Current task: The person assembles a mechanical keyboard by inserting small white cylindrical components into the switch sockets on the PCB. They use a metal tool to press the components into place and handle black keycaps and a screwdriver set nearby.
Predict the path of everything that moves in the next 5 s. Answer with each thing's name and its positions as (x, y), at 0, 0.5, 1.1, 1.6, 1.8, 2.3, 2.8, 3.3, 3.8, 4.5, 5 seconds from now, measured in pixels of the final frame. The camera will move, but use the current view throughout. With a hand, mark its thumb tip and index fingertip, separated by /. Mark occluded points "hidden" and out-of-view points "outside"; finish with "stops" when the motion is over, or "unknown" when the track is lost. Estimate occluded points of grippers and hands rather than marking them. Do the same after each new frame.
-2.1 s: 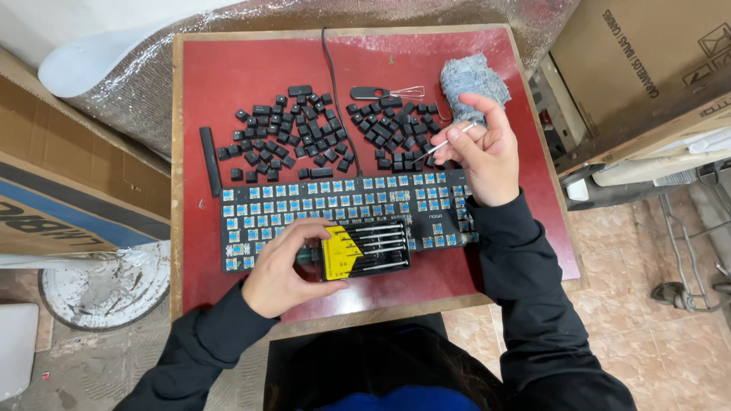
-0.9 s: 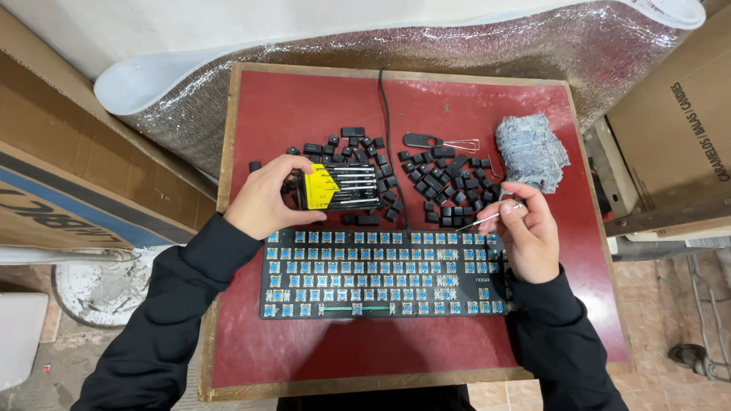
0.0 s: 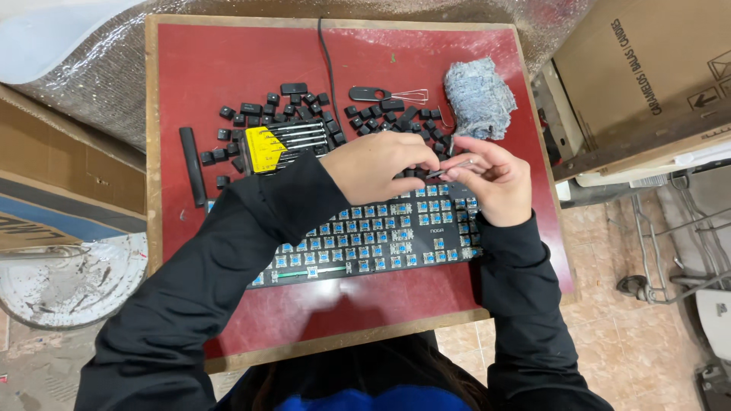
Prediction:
small metal precision screwdriver: (449, 169) (446, 172) (440, 171) (438, 172) (437, 175) (439, 180) (436, 177) (434, 175) (436, 176) (435, 169) (432, 165)
left hand: (425, 183)/(436, 166) (435, 170)/(439, 164) (441, 176)/(446, 166) (441, 175)/(448, 169) (443, 176)/(450, 172) (440, 177)/(445, 180) (443, 177)/(431, 175) (434, 177)/(438, 177) (440, 179)/(437, 176) (440, 179)/(434, 166) (439, 177)/(432, 168)
right hand: (448, 173)/(458, 134) (432, 175)/(438, 168) (428, 175)/(433, 171) (425, 176)/(429, 173) (424, 180)/(426, 178) (417, 185)/(421, 181) (416, 182)/(421, 183) (416, 187)/(422, 185) (414, 187)/(420, 188) (417, 179)/(426, 175) (417, 182)/(426, 172)

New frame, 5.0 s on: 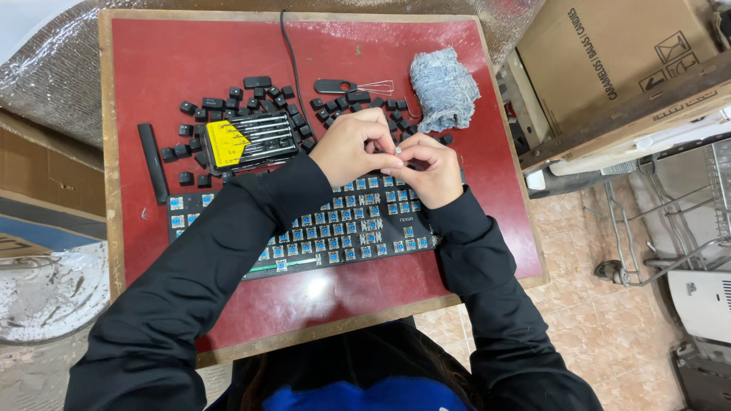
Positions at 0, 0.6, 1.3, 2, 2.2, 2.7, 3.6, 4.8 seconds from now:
small metal precision screwdriver: (396, 153) (400, 157) (397, 161) (398, 156) (398, 154) (400, 156) (411, 149) (430, 144)
left hand: (403, 164)/(395, 155) (403, 167)/(400, 156) (397, 170)/(399, 166) (396, 166)/(394, 163) (399, 164)/(391, 158) (397, 169)/(391, 162) (383, 185)/(378, 178) (337, 150)/(331, 157)
right hand: (383, 171)/(391, 161) (381, 178)/(387, 141) (395, 156)/(402, 148) (393, 157)/(389, 145) (391, 159)/(395, 137) (396, 156)/(409, 118) (407, 149)/(426, 111) (431, 138)/(459, 105)

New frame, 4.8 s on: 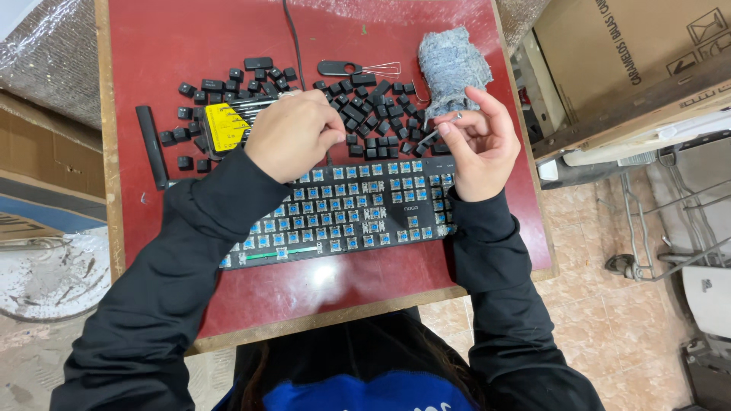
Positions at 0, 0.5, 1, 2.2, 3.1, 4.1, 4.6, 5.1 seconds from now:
small metal precision screwdriver: (440, 129) (439, 129) (433, 131) (331, 152) stops
left hand: (341, 134)/(335, 142) (328, 121)/(323, 129) (349, 134)/(334, 135) (331, 149)/(338, 134) (340, 159)/(340, 157) (340, 150)/(318, 146) (334, 146)/(297, 151) (339, 152)/(304, 146)
right hand: (441, 122)/(472, 87) (443, 120)/(468, 90) (434, 124)/(458, 92) (335, 155)/(340, 110) (335, 159)/(339, 108) (328, 163)/(347, 106) (329, 162)/(337, 113) (329, 161)/(341, 117)

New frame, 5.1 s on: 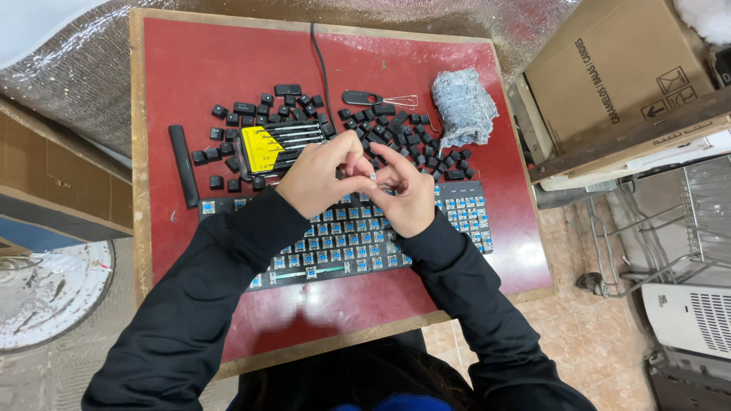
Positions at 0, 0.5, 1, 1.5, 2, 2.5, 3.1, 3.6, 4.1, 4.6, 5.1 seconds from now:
left hand: (376, 178)/(347, 172) (373, 182)/(340, 182) (375, 183)/(343, 173) (369, 183)/(361, 169) (373, 183)/(353, 166) (379, 185)/(355, 168) (366, 193)/(354, 168) (366, 193)/(368, 171) (370, 194)/(358, 164) (359, 190)/(355, 171) (362, 196)/(354, 168)
right hand: (361, 186)/(376, 145) (358, 190)/(374, 147) (353, 190)/(369, 150) (358, 192)/(372, 146) (357, 199)/(376, 141) (366, 194)/(400, 140) (363, 182)/(376, 156) (366, 180)/(374, 149) (351, 187)/(373, 153) (361, 180)/(375, 144) (362, 182)/(375, 146)

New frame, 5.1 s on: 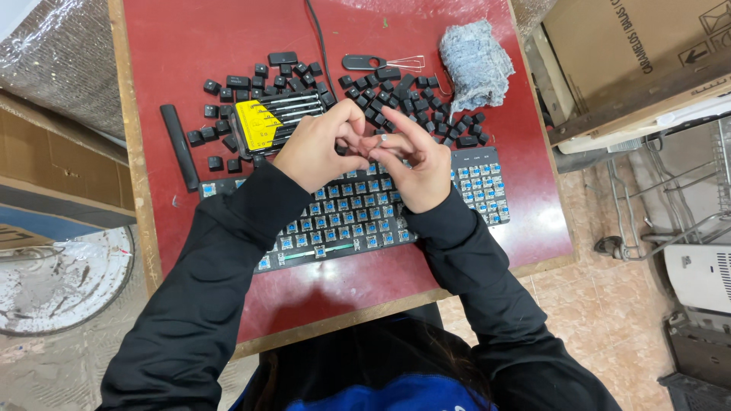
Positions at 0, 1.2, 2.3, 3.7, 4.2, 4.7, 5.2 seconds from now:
small metal precision screwdriver: (378, 142) (435, 125) (303, 157) (304, 153) (302, 159) (300, 157) (301, 165)
left hand: (369, 168)/(359, 138) (363, 127)/(367, 118) (258, 142)/(249, 134) (302, 158)/(284, 158) (303, 158)/(263, 172) (303, 156)/(261, 175) (302, 165)/(280, 164)
right hand: (369, 153)/(380, 112) (429, 125)/(460, 85) (300, 161)/(314, 93) (298, 168)/(312, 106) (303, 169)/(299, 117) (295, 163)/(294, 126) (298, 172)/(291, 123)

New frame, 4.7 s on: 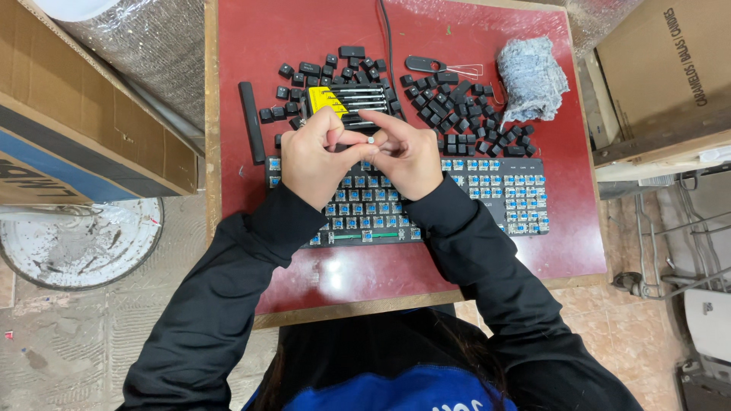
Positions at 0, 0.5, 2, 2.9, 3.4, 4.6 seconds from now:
left hand: (374, 140)/(336, 151) (372, 148)/(354, 144) (385, 147)/(347, 136) stops
right hand: (359, 148)/(366, 112) (361, 156)/(364, 108) (358, 152)/(362, 113) (372, 134)/(365, 121) (370, 137)/(364, 123) (377, 132)/(373, 128)

